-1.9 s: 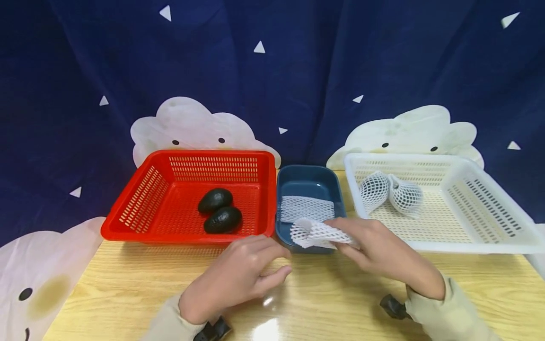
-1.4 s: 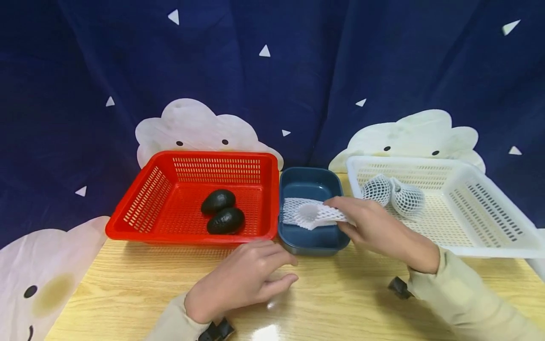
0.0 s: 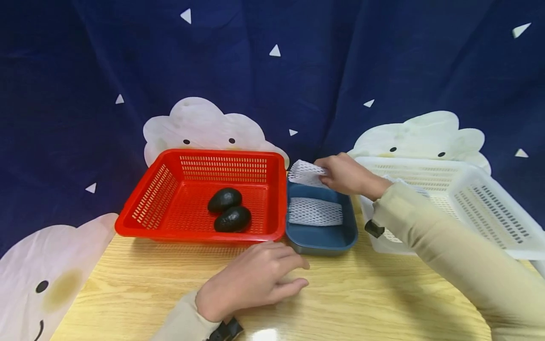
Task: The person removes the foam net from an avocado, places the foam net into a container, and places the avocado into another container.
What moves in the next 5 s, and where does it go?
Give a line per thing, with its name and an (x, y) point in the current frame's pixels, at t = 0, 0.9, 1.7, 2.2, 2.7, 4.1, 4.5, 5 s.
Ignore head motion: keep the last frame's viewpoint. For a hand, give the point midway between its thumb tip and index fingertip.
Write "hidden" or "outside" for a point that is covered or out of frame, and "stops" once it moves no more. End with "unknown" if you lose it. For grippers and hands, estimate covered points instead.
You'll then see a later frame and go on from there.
white foam net sleeve: (307, 173) (301, 176) (301, 186) (301, 187) (301, 190) (317, 191) stops
right hand: (321, 178) (314, 178) (315, 185) (314, 192) (310, 194) (361, 174) (375, 194) (381, 201)

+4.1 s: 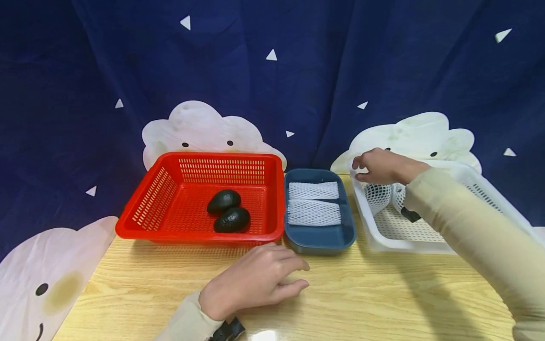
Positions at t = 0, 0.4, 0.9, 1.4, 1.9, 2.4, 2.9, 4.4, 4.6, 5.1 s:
white foam net sleeve: (377, 195) (377, 195) (377, 195) (376, 199) (375, 197) (377, 193) (379, 190) (397, 187) (397, 189) (401, 201)
dark green avocado: (378, 193) (378, 193) (378, 193) (373, 199) (372, 198) (374, 193) (377, 186) (388, 178) (387, 180) (384, 187)
right hand: (356, 174) (370, 193) (376, 200) (374, 200) (369, 200) (370, 197) (373, 188) (378, 182) (376, 181) (371, 190)

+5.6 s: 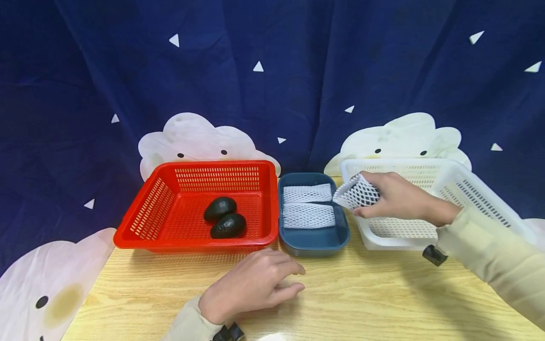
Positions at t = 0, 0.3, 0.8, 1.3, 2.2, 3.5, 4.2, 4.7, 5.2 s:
white foam net sleeve: (358, 193) (350, 202) (335, 226) (324, 259) (316, 280) stops
dark green avocado: (364, 193) (358, 201) (342, 226) (331, 258) (320, 279) stops
right hand: (357, 203) (351, 211) (334, 233) (324, 264) (315, 282) (314, 280) (319, 281) (321, 282) (322, 284)

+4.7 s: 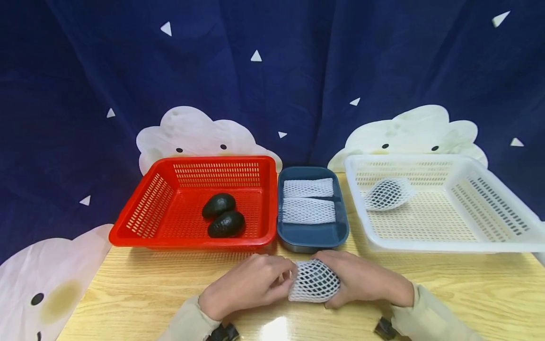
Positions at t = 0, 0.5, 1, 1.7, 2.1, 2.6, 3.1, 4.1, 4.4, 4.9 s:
dark green avocado: (318, 280) (319, 280) (319, 280) (318, 282) (315, 284) (307, 287) (303, 288) (297, 287) stops
left hand: (294, 281) (300, 282) (304, 277) (302, 282) (308, 283) (310, 287) stops
right hand: (320, 285) (321, 287) (321, 286) (321, 287) (319, 292) (315, 296) (314, 298) (319, 289) (324, 282) (325, 285)

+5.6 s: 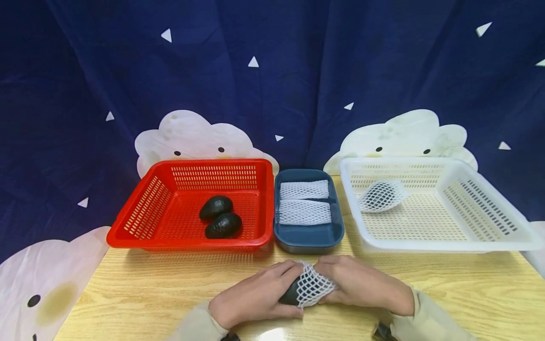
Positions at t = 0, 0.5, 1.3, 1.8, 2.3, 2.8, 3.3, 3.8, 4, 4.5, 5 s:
dark green avocado: (291, 292) (290, 289) (283, 273) (281, 271) (277, 268) (269, 261) (254, 245) (234, 228) (227, 223) (212, 214) (196, 206)
left hand: (310, 292) (305, 292) (294, 274) (292, 271) (288, 268) (281, 261) (266, 245) (247, 227) (240, 222) (224, 212) (206, 203)
right hand: (316, 293) (319, 285) stops

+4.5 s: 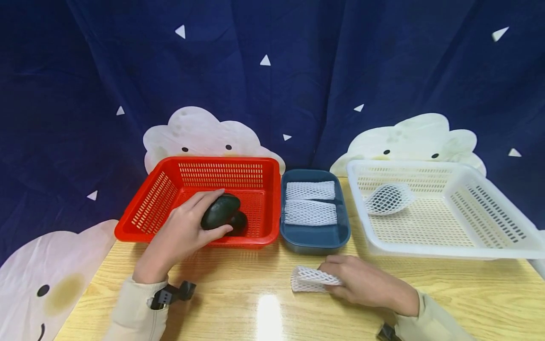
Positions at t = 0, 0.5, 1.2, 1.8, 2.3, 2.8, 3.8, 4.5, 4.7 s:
dark green avocado: (220, 211) (204, 203) (192, 202) (189, 198) (192, 204) (194, 212) stops
left hand: (231, 210) (214, 201) (199, 199) (197, 200) (198, 211) (200, 221) (200, 210) (204, 206) (211, 206)

